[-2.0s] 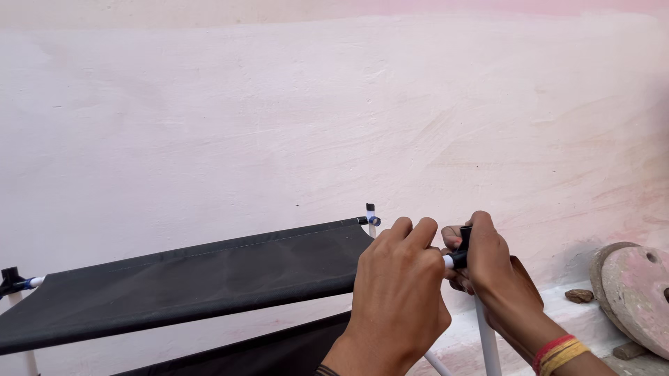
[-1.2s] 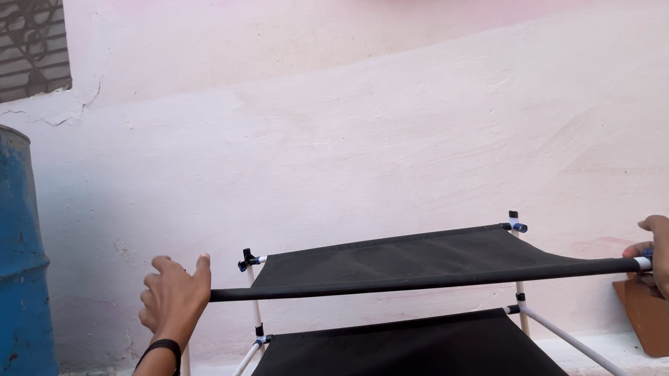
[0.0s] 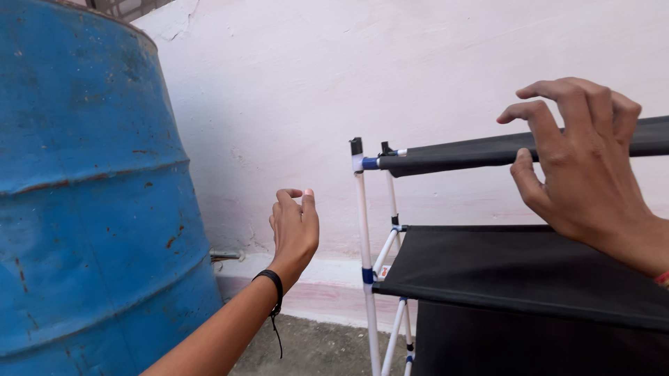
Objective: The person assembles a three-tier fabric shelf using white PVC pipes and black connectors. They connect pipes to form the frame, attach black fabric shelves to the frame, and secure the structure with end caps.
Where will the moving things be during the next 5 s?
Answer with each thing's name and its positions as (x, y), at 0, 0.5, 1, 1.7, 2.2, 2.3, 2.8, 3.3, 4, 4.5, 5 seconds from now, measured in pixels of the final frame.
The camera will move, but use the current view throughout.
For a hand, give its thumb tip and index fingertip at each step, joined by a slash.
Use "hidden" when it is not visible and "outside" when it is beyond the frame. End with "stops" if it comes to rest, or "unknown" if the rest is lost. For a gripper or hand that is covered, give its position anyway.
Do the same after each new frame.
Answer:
plain white PVC pipe: hidden outside outside (321, 119) (455, 53) (451, 78) (411, 126) (348, 161) (359, 182) (362, 162) (366, 188)
small blue pipe cap: (383, 139) (383, 139) (383, 139) (383, 139) (383, 139) (383, 139) (383, 139) (383, 139) (383, 139) (387, 141) (389, 160)
left hand: (310, 198)/(299, 199) outside outside (285, 77)/(305, 95) (390, 115)/(396, 144) (391, 122)/(392, 153) (380, 130)/(379, 150) (370, 157)/(368, 159) (377, 185)/(364, 186) (391, 166)/(380, 177) (393, 192)/(390, 202)
right hand: (524, 157)/(512, 121) outside outside (317, 121)/(327, 133) (442, 53)/(442, 80) (442, 79)/(443, 98) (407, 129)/(421, 138) (404, 145)/(408, 146) (401, 167)/(390, 157) stops

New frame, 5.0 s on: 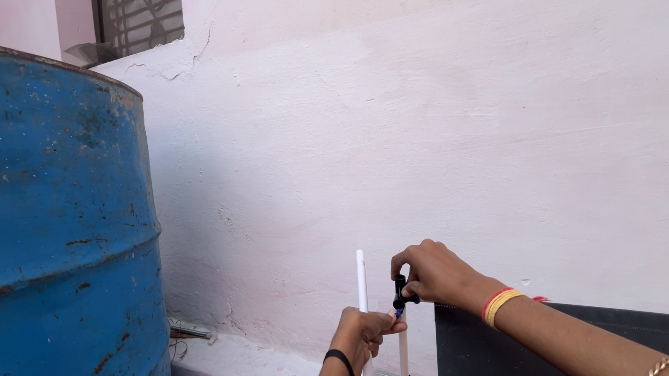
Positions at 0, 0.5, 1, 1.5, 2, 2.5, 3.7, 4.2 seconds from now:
plain white PVC pipe: (364, 311) (371, 303) (311, 300) (360, 310) (319, 327) (327, 324) (392, 344) hidden
small blue pipe cap: (398, 313) (397, 321) (331, 332) hidden hidden hidden hidden hidden
left hand: (399, 313)/(394, 327) (395, 326)/(383, 326) (338, 328)/(325, 320) (364, 315)/(369, 312) (357, 324)/(361, 317) (372, 316)/(372, 310) (403, 304)/(407, 318) (413, 327)/(416, 335)
right hand: (408, 293)/(400, 279) (409, 290)/(401, 282) (411, 286)/(407, 279) (410, 286)/(406, 281) (410, 284)/(405, 279) (411, 282)/(405, 277) (414, 293)/(404, 285) (423, 290)/(415, 287)

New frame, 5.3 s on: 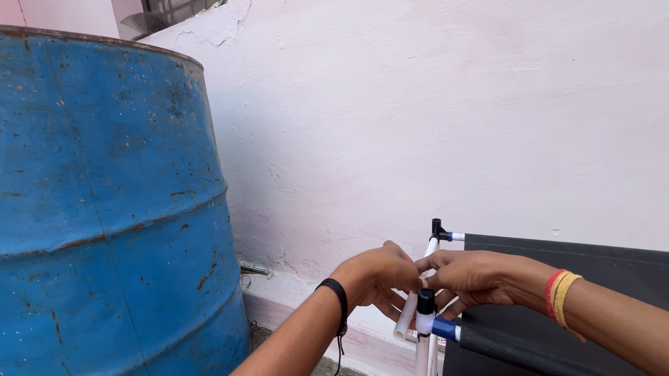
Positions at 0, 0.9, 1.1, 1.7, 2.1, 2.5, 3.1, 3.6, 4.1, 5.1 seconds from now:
plain white PVC pipe: (416, 289) (420, 269) (418, 270) (422, 263) (422, 259) (422, 261) (424, 261) (424, 259) (420, 261) (427, 264)
left hand: (418, 283)/(396, 268) (429, 327)/(408, 294) (431, 324)/(406, 287) (435, 318)/(411, 303) (432, 311)/(403, 287) (434, 302)/(414, 309) (429, 315)/(412, 312) (426, 309)/(405, 306) (428, 317)/(404, 311) (420, 323)/(411, 314)
right hand: (420, 284)/(419, 276) (419, 285)/(399, 282) (422, 288)/(398, 277) (414, 279)/(391, 263) (412, 273)/(396, 256) (422, 280)/(418, 268) (420, 296)/(413, 292) (397, 279)/(402, 282) (408, 276)/(412, 280) (420, 284)/(421, 284)

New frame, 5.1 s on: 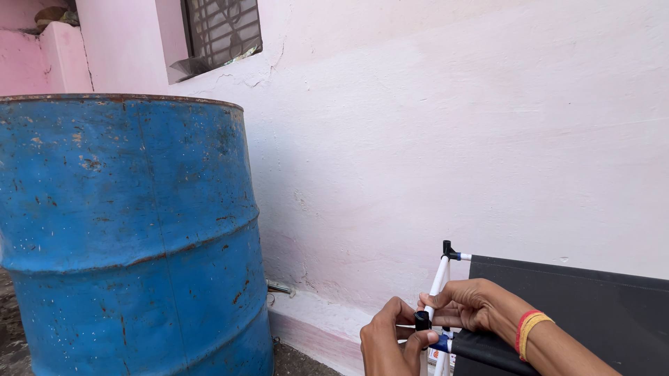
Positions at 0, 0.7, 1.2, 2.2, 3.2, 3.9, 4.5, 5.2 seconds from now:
plain white PVC pipe: (437, 285) (435, 285) (432, 284) (439, 285) (431, 301) (443, 283) (437, 287) (429, 288)
left hand: (425, 332)/(418, 324) (430, 339)/(419, 332) (427, 339)/(414, 334) (429, 336)/(422, 326) (432, 326)/(415, 334) (419, 276)/(439, 304) (415, 277)/(433, 305) (424, 319)/(430, 331)
right hand: (430, 302)/(432, 303) (434, 284)/(433, 281) (433, 290)/(429, 283) (426, 316)/(424, 322) (442, 263)/(441, 274) (440, 309)/(453, 320) (424, 283)/(431, 306) (440, 313)/(441, 314)

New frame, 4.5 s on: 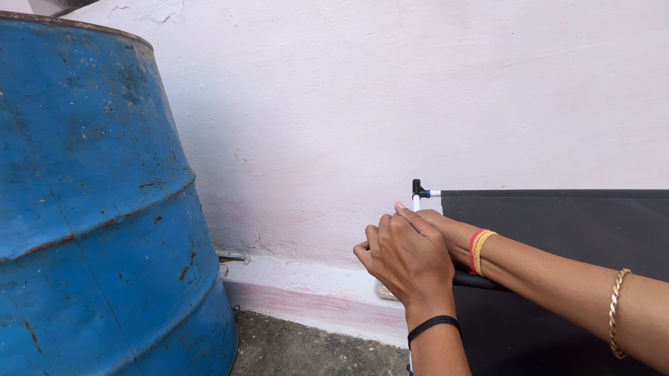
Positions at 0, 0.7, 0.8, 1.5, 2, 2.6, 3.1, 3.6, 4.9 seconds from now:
left hand: (399, 206)/(418, 234) (403, 253)/(409, 263) (398, 255)/(405, 266) (408, 234)/(403, 238) (331, 233)/(346, 255) outside outside outside outside
right hand: (397, 217)/(408, 239) (424, 242)/(422, 244) (431, 249)/(422, 254) (419, 252)/(414, 224) (335, 264)/(319, 232) outside outside outside outside

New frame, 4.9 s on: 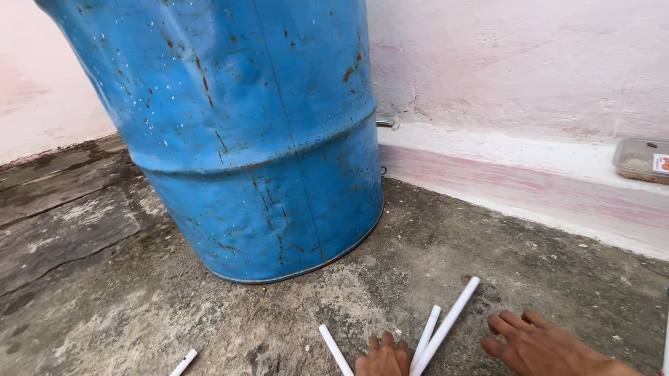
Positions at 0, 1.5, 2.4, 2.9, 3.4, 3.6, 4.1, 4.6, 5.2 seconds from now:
right hand: outside/(490, 343) outside unknown

